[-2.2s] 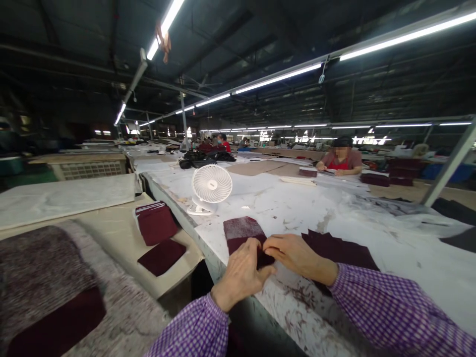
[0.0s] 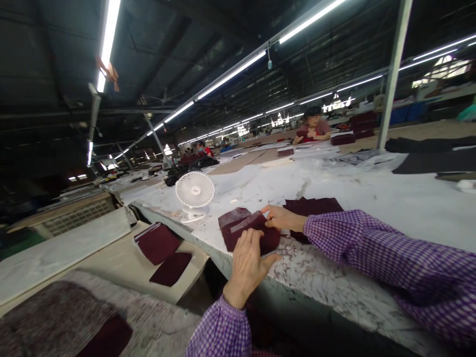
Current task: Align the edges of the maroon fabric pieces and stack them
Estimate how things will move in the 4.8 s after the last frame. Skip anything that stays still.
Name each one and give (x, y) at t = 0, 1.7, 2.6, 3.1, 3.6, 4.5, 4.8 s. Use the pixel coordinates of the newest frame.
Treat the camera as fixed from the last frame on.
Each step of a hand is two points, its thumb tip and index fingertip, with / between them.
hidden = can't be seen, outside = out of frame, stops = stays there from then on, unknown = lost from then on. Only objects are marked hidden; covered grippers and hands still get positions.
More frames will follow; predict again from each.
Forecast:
maroon fabric piece with grey edge strip: (254, 231) (239, 235) stops
maroon fabric piece with grey edge strip: (158, 244) hidden (263, 244) (259, 255) (259, 256) (269, 253) (269, 253)
right hand: (267, 225)/(260, 214) (258, 235)/(255, 231) (264, 239)/(244, 220) (261, 242)/(247, 225) (267, 236)/(253, 223) (273, 222)/(264, 225) (270, 225)/(260, 225)

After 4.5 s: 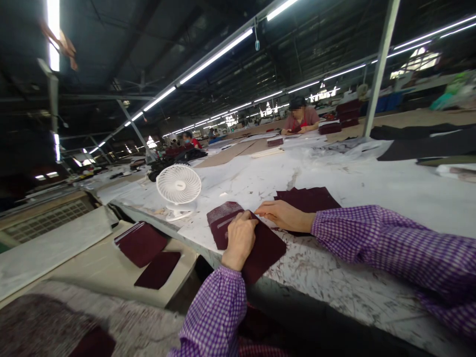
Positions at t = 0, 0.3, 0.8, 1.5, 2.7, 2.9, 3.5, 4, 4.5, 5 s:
maroon fabric piece with grey edge strip: (261, 250) (262, 250) (259, 251) (257, 253) (256, 253) (257, 248) (254, 244) (231, 245) (236, 272) (229, 283)
left hand: (255, 223)/(260, 226) (254, 223)/(260, 224) (243, 228)/(250, 228) (234, 235)/(236, 236) (219, 242)/(225, 237) (222, 250)/(229, 247) (217, 241)/(219, 232) (216, 226)/(219, 233) (216, 241)/(227, 248) (214, 250)/(216, 263)
right hand: (264, 216)/(255, 218) (261, 219)/(251, 219) (263, 223)/(255, 225) (261, 227)/(241, 232) (248, 233)/(229, 235) (248, 234)/(238, 229) (245, 224)/(242, 222) (224, 216)/(223, 216) (221, 237)/(226, 238) (220, 235)/(231, 241)

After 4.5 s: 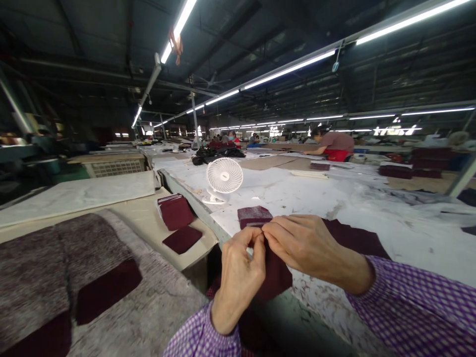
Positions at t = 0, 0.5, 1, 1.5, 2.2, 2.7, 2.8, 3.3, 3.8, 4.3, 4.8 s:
maroon fabric piece with grey edge strip: (273, 270) (265, 276) (259, 291) (263, 293) (246, 297) (271, 271) (271, 270) (277, 278) (260, 296) (259, 286) (267, 277)
left hand: (260, 236)/(267, 245) (256, 242)/(256, 254) (253, 233)/(252, 243) (260, 239)/(254, 249) (255, 247)/(249, 256) (250, 243)/(251, 239) (247, 243)/(249, 239) (251, 250)/(258, 251) (248, 253)/(260, 255) (259, 246)/(251, 247) (264, 254)/(255, 245)
right hand: (269, 234)/(269, 237) (268, 232)/(273, 241) (264, 236)/(265, 236) (268, 235)/(266, 242) (264, 225)/(258, 233) (263, 245)/(259, 236) (265, 244)/(260, 237) (269, 250)/(257, 242) (266, 247)/(260, 245) (265, 252)/(262, 260) (262, 254)/(265, 261)

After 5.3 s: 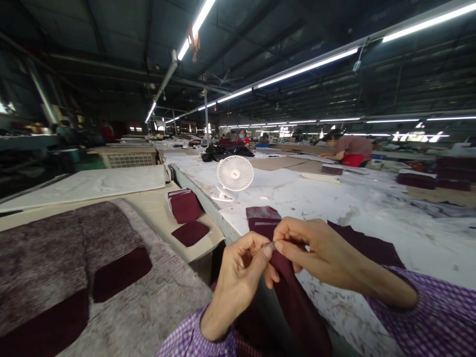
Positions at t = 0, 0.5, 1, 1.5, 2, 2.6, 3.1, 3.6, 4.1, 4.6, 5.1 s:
maroon fabric piece with grey edge strip: (295, 296) (274, 286) (288, 290) (274, 296) (287, 295) (285, 281) (273, 266) (282, 277) (283, 279) (288, 283) (279, 286)
left hand: (273, 247)/(274, 257) (268, 247)/(265, 257) (272, 251)/(271, 257) (266, 243)/(267, 254) (269, 245)/(273, 253) (271, 254)/(273, 261) (261, 254)/(266, 252) (261, 264)/(269, 253) (261, 261)/(268, 262) (263, 263)/(270, 267) (256, 255)/(264, 261)
right hand: (280, 245)/(283, 252) (274, 250)/(271, 248) (280, 241)/(276, 253) (272, 247)/(274, 256) (273, 241)/(276, 249) (278, 235)/(271, 242) (279, 249)/(274, 260) (279, 248)/(276, 261) (276, 255)/(274, 266) (275, 257)/(277, 272) (276, 257)/(274, 271)

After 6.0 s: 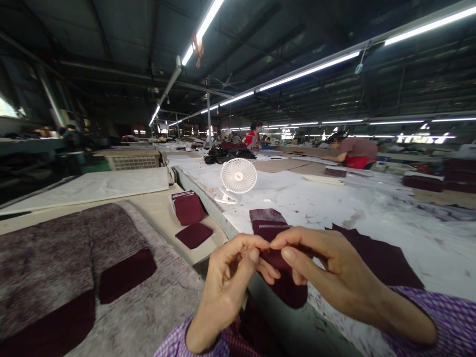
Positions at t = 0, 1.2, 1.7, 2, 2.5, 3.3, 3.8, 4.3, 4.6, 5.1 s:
maroon fabric piece with grey edge strip: (269, 231) (269, 231) (269, 231) (269, 231) (269, 231) (269, 231) (269, 231) (302, 236) (304, 238) (335, 296)
maroon fabric piece with grey edge strip: (286, 281) (275, 265) (275, 239) (263, 216) (276, 227) (305, 287) (409, 243) (374, 263) (376, 248) (376, 248)
left hand: (258, 250)/(269, 250) (253, 236)/(252, 253) (263, 245)/(259, 236) (248, 245)/(259, 249) (250, 238)/(250, 241) (262, 234)/(262, 247) (285, 255)/(284, 249) (278, 252)/(282, 258) (277, 251)/(282, 257) (306, 265)/(302, 267)
right hand: (283, 251)/(273, 257) (282, 240)/(278, 250) (292, 232)/(291, 236) (296, 223)/(286, 227) (298, 222)/(288, 226) (301, 236)/(313, 249) (399, 223)/(395, 227) (375, 241)/(381, 244) (346, 223)/(340, 223) (318, 264)/(300, 242)

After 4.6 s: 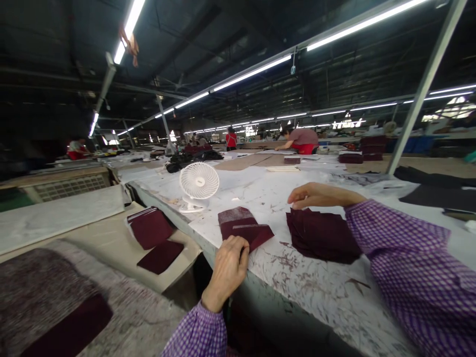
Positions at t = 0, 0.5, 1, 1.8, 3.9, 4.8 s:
maroon fabric piece with grey edge strip: (249, 236) (278, 286) (279, 285) (280, 272) (262, 275) (254, 279)
left hand: (244, 250)/(249, 254) (270, 255)/(267, 258) (263, 249)/(265, 245) (264, 241)/(270, 239) (250, 251)/(255, 251) (237, 254)/(242, 258)
right hand: (296, 206)/(293, 207) (281, 250)/(266, 233) (278, 251)/(273, 246) (280, 239)/(280, 244) unknown

